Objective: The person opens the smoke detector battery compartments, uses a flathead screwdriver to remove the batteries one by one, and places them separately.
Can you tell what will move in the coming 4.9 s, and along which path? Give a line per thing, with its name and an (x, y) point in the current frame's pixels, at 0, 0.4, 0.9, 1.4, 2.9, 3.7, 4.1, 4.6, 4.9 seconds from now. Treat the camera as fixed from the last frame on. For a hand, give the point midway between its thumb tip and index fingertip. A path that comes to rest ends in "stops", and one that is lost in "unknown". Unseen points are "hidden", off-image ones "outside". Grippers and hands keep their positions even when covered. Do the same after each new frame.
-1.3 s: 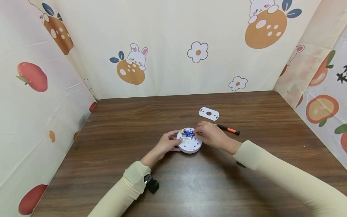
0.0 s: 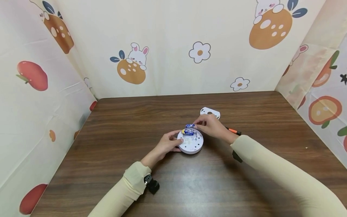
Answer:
blue and yellow battery: (190, 126) (191, 120) (189, 115) stops
blue and yellow battery: (188, 132) (188, 132) (188, 132) (188, 132) (188, 132) (187, 133) (187, 133) (189, 129) (189, 124)
right hand: (195, 126) (195, 121) (193, 115) (193, 114) (192, 123) (188, 136) (187, 135) (189, 132) (189, 127)

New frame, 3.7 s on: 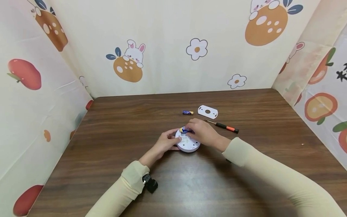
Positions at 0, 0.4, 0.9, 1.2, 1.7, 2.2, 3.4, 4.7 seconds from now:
blue and yellow battery: (185, 130) (185, 130) (187, 126) (187, 122) stops
right hand: (186, 133) (186, 133) (188, 129) (187, 124) (186, 121) (187, 121) (202, 111) (206, 113)

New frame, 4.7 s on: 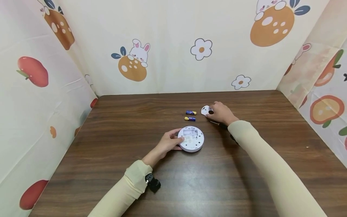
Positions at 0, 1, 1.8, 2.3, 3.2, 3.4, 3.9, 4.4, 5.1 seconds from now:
white mounting plate cover: (208, 111) (207, 118) (196, 126) (190, 135) (189, 140) (189, 140) (189, 139) (191, 139) (192, 139)
left hand: (184, 135) (184, 135) (181, 139) (178, 141) (180, 138) (181, 138) (185, 138) stops
right hand: (209, 113) (208, 120) (196, 130) (190, 138) (189, 143) (189, 143) (188, 143) (197, 139) (198, 141)

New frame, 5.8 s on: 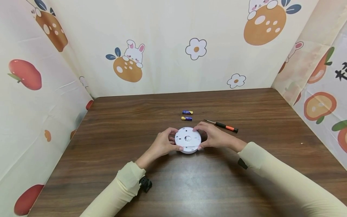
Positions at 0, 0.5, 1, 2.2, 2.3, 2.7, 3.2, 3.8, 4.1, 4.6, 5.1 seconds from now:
white round smoke detector: (188, 140) (188, 140) (188, 141) (188, 140) (188, 140) (189, 134) stops
left hand: (181, 141) (181, 141) (179, 137) (179, 140) (179, 139) (179, 133) (181, 131) (183, 131) (183, 130) (185, 132) (185, 132)
right hand: (195, 140) (195, 141) (196, 140) (196, 136) (196, 135) (198, 131) (197, 130) (200, 127) (198, 129) (198, 131) (197, 132)

